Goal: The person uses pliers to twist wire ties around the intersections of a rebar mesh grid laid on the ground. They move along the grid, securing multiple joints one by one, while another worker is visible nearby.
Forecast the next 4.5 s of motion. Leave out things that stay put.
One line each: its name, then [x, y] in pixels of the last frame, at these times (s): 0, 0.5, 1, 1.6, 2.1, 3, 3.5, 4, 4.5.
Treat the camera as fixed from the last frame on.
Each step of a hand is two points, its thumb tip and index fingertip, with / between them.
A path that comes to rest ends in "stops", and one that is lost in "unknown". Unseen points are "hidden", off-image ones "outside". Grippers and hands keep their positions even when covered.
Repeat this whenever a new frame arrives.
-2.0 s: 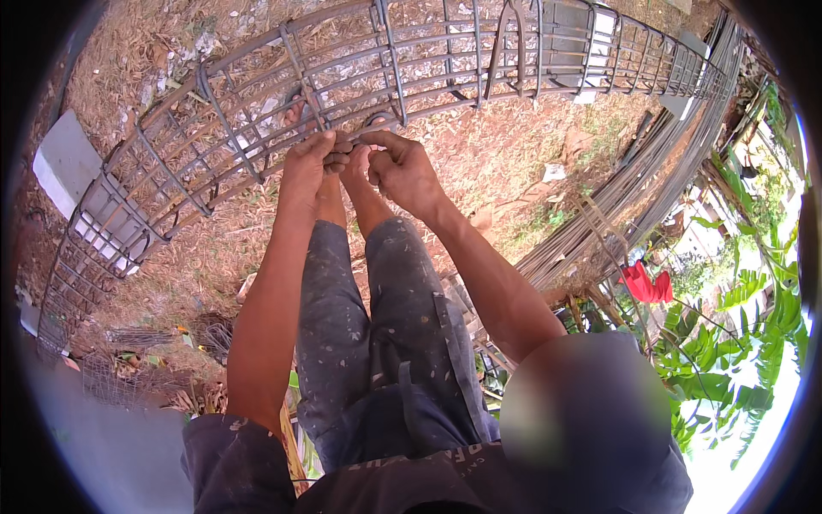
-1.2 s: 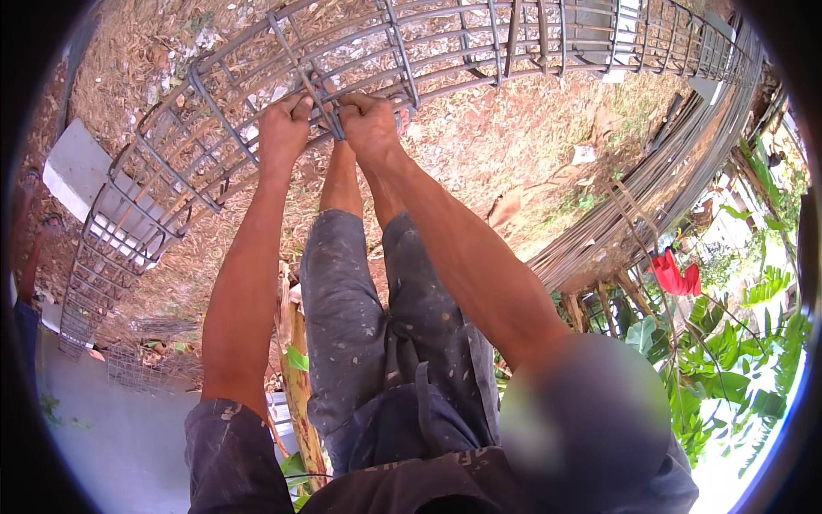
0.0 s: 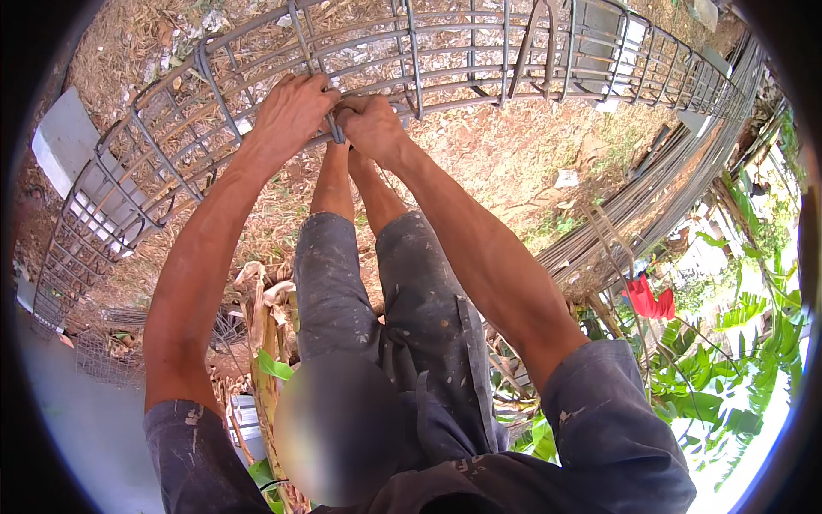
steel tying pliers: [537, 39] [537, 39] [537, 39] [539, 30] [459, 107] [364, 114] [333, 180] [362, 151] [384, 103]
thin tie wire: [337, 103] [316, 97] [348, 123] [402, 151] [401, 177] [416, 179] hidden hidden hidden
left hand: [318, 120]/[324, 103] [329, 109]/[330, 90] [328, 110]/[327, 76] [343, 115]/[349, 118] [348, 110]/[354, 109] [366, 109]/[375, 108] [362, 108]/[373, 115] [401, 92]/[388, 101] [409, 76]/[417, 78]
right hand: [341, 117]/[335, 122] [320, 104]/[322, 106] [355, 138]/[360, 137] [515, 48]/[559, 35] [483, 121]/[466, 85] [440, 124]/[414, 91] [362, 158]/[368, 183] [412, 195]/[425, 197] [482, 150]/[464, 92]

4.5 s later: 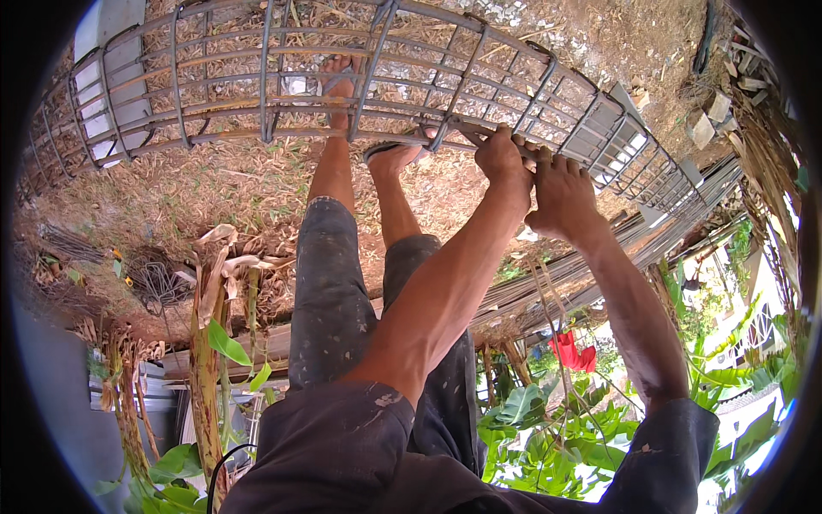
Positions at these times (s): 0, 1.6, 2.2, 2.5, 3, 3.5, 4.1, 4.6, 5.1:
steel tying pliers: [511, 146] [473, 194] [537, 173] [555, 135] stops
thin tie wire: hidden [428, 137] [496, 175] [420, 192] [453, 204] [419, 203] [338, 157] [319, 144] [332, 150]
left hand: [506, 126]/[509, 130] [440, 148]/[438, 144] [489, 172]/[485, 172] [428, 192]/[419, 197] [460, 187]/[465, 188] [395, 181]/[410, 179] [320, 106]/[342, 122] [298, 81]/[326, 102] [332, 122]/[323, 133]
right hand: [538, 203]/[540, 157] [460, 216]/[437, 199] [509, 190]/[525, 178] [520, 156]/[555, 152] [449, 216]/[435, 217] [431, 218]/[427, 211] [359, 187]/[358, 177] [328, 172]/[321, 153] [345, 185]/[340, 170]

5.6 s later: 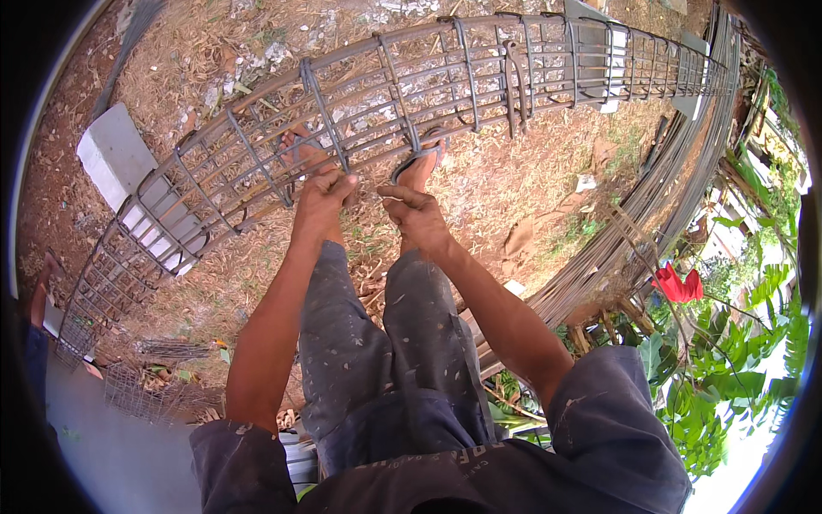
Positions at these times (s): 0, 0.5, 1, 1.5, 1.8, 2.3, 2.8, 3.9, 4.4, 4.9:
thin tie wire: [367, 190] [350, 195] [312, 171] [319, 175] [342, 169] [332, 165] [343, 129] [331, 120] [329, 119] [331, 113]
left hand: [354, 176]/[354, 174] [338, 184]/[338, 191] [294, 154]/[297, 169] [309, 152]/[313, 161] [318, 153]/[315, 157] [288, 173]/[293, 164] [298, 117]/[297, 111] [319, 103]/[312, 107] [316, 102]/[315, 108] [318, 114]/[317, 110]
right hand: [386, 203]/[378, 191] [371, 199]/[366, 189] [330, 186]/[327, 174] [343, 189]/[330, 177] [370, 186]/[361, 177] [365, 179]/[362, 170] [380, 137]/[378, 128] [344, 132]/[339, 127] [343, 131]/[341, 125] [344, 118]/[342, 118]

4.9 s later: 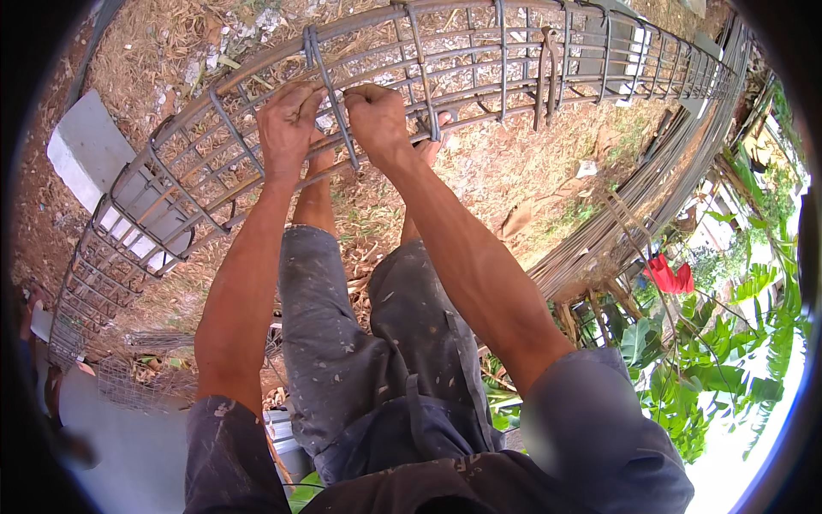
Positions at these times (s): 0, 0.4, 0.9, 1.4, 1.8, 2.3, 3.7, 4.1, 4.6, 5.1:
steel tying pliers: [546, 75] [546, 75] [546, 75] [546, 75] [544, 69] [553, 68] [404, 131] [406, 114] [411, 97] [406, 115]
thin tie wire: [334, 93] [339, 95] [351, 79] [329, 95] [348, 126] [355, 115] hidden hidden hidden hidden
left hand: [320, 94]/[318, 89] [331, 97]/[334, 83] [345, 101]/[344, 82] [329, 99]/[319, 77] [336, 115]/[342, 117] [360, 110]/[352, 106] [377, 77]/[399, 84] [412, 65]/[416, 81] [413, 72]/[423, 74] [391, 70]/[405, 72]
right hand: [350, 98]/[346, 97] [343, 105]/[340, 104] [357, 71]/[360, 75] [446, 87]/[455, 85] [533, 101]/[567, 68] [551, 93]/[561, 69] [397, 123]/[410, 140] [443, 149]/[459, 162] [463, 133]/[479, 106] [458, 151]/[472, 130]

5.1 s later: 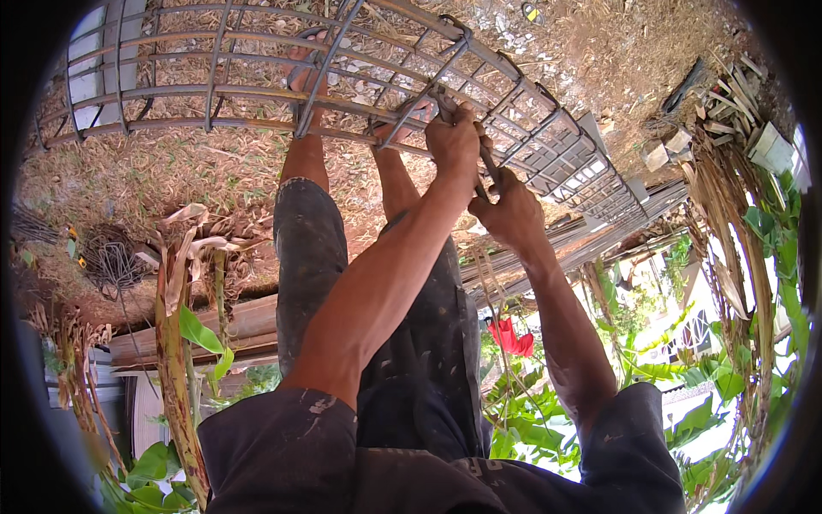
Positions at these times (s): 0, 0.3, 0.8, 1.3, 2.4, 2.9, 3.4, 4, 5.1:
steel tying pliers: [473, 148] [480, 145] [486, 144] [460, 158] [452, 158] [513, 133] [515, 142] stops
thin tie wire: hidden hidden hidden hidden [387, 85] [457, 162] [437, 199] [381, 193] [306, 99]
left hand: [471, 102]/[475, 110] [485, 113]/[480, 122] [476, 105]/[471, 112] [456, 116]/[446, 114] [384, 73]/[377, 83] [457, 169]/[460, 157] [443, 197]/[440, 196] [374, 170]/[370, 176] [296, 101]/[294, 92]
right hand: [477, 192]/[492, 183] [479, 195]/[487, 195] [489, 183]/[499, 167] [456, 195]/[455, 201] [447, 192]/[442, 162] [487, 162]/[518, 151] [438, 195]/[430, 204] [398, 198]/[392, 210] [324, 95]/[328, 88]

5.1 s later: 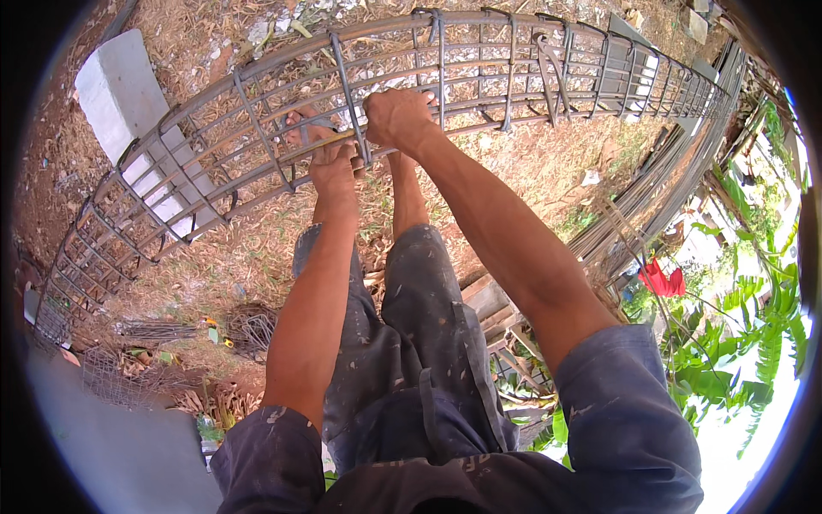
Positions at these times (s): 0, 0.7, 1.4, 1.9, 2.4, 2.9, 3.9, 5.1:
steel tying pliers: [552, 73] [552, 73] [552, 73] [546, 74] [553, 96] [386, 188] [389, 177] [420, 188]
thin tie wire: [360, 135] [355, 145] [363, 170] [346, 141] [339, 140] [352, 136] [373, 155] hidden
left hand: [352, 140]/[347, 135] [339, 147]/[338, 144] [365, 147]/[350, 152] [358, 142]/[330, 143] [331, 151]/[327, 140] [352, 134]/[347, 143] [402, 154]/[412, 160] [435, 158]/[439, 172]
right hand: [370, 125]/[371, 117] [361, 149]/[360, 148] [340, 182]/[332, 183] [528, 96]/[546, 68] [541, 109]/[543, 99] [381, 225]/[375, 192] [394, 210]/[405, 224] [433, 250]/[438, 253]

